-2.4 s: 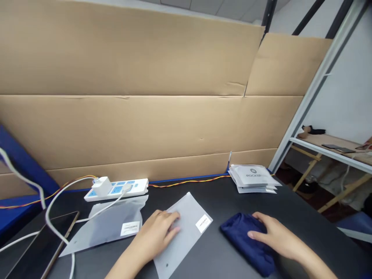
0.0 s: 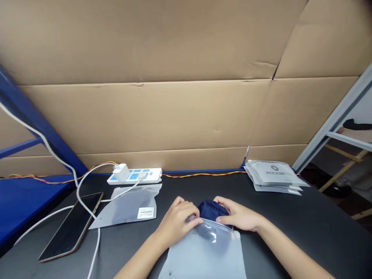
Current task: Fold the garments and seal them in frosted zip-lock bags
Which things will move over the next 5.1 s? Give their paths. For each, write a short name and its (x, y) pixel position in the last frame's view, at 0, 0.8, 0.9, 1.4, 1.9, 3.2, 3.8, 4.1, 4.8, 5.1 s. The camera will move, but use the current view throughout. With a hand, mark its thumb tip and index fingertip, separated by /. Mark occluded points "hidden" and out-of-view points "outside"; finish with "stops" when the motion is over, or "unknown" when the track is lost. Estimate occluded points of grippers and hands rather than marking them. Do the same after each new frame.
navy blue garment: (213, 213) (217, 228) (217, 226) (218, 251) (215, 249) hidden hidden hidden hidden hidden
frosted zip bag with white label: (205, 254) (217, 259) (215, 257) (214, 258) (216, 252) (201, 261) (218, 223) (213, 220) (130, 204) (127, 202)
left hand: (203, 219)/(198, 220) (207, 246)/(199, 242) (205, 239)/(199, 234) (207, 237)/(197, 236) (201, 220)/(192, 229) (208, 227)/(206, 231) (211, 242)/(214, 216) (198, 223)/(208, 218) (148, 203)/(151, 186) (146, 205)/(148, 188)
right hand: (216, 221)/(214, 212) (215, 214)/(223, 226) (214, 211)/(214, 218) (213, 217)/(226, 242) (219, 201)/(217, 227) (208, 228)/(206, 216) (227, 194)/(227, 192) (229, 188)/(225, 190) (227, 191)/(225, 196) (226, 193)/(225, 197)

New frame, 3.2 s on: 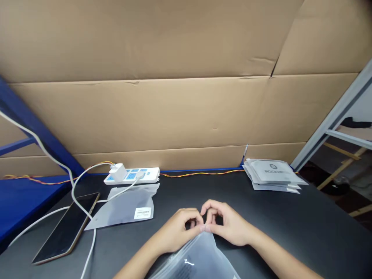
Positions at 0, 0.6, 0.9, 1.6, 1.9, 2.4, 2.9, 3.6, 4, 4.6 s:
frosted zip bag with white label: (198, 262) (216, 224) (210, 221) (125, 205) (123, 202) stops
frosted ROCKBROS logo zip bag: (273, 170) (273, 170) (273, 170) (273, 170) (273, 170) (273, 170) (273, 170) (273, 170) (270, 170) (206, 223)
left hand: (205, 227)/(203, 231) (209, 242)/(212, 216) (195, 224)/(205, 218) (145, 203)/(148, 185) (143, 205)/(145, 188) (195, 214)/(204, 203) (195, 217)/(203, 205) (193, 218)/(202, 206) unknown
right hand: (205, 228)/(204, 216) (226, 194)/(225, 191) (227, 187)/(223, 189) (225, 190)/(223, 195) (224, 192)/(223, 196) (223, 193)/(224, 198) (222, 194)/(222, 199) (273, 176)/(272, 176) (276, 174)/(275, 169) (219, 224)/(213, 223)

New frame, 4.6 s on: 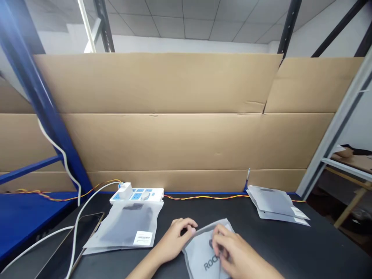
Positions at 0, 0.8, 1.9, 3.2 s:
frosted ROCKBROS logo zip bag: (212, 253) (219, 278) (210, 265) (204, 210)
left hand: (193, 228)/(197, 228) (210, 261)/(207, 271) (191, 219)/(192, 228) (201, 218)/(200, 204)
right hand: (226, 255)/(219, 253) (211, 255)/(213, 259) (222, 249)/(213, 236) (254, 212)/(253, 209)

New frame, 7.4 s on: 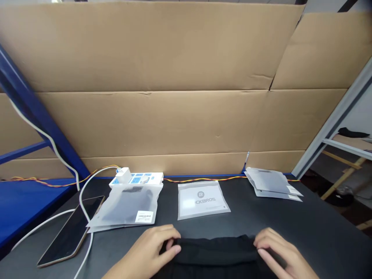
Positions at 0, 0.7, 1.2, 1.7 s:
black garment: (214, 259) (195, 243) stops
left hand: (179, 243)/(177, 248) (176, 196)/(177, 203) (182, 214)/(184, 213) (179, 198)/(182, 202)
right hand: (259, 248)/(259, 257) (235, 197)/(237, 206) (234, 207)/(237, 210) (234, 197)/(233, 202)

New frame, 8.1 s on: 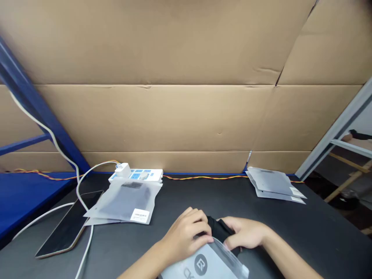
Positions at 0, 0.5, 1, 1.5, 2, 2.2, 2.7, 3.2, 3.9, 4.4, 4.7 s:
frosted ROCKBROS logo zip bag: (202, 265) (200, 258) (200, 263) (203, 262) (192, 257) (192, 257) (201, 260) (199, 261) (216, 245) (214, 217) (206, 203)
black garment: (220, 231) (210, 220) (212, 226) (222, 242) hidden hidden hidden hidden hidden hidden hidden
left hand: (213, 238)/(209, 238) (204, 223)/(206, 225) (205, 234)/(208, 226) (191, 229)/(191, 231) (177, 218)/(178, 221) (185, 233)/(195, 218) (195, 249)/(202, 234) (194, 255)/(204, 230) (192, 226)/(192, 231) (203, 243)/(213, 210) (177, 214)/(201, 195)
right hand: (227, 253)/(220, 243) (212, 229)/(207, 222) (214, 231)/(209, 228) (223, 262)/(212, 251) (224, 264)/(213, 239) (216, 253)/(213, 246) (212, 236)/(210, 240) (221, 239)/(221, 234) (223, 199)/(228, 209) (226, 194)/(226, 199) (232, 190)/(226, 197)

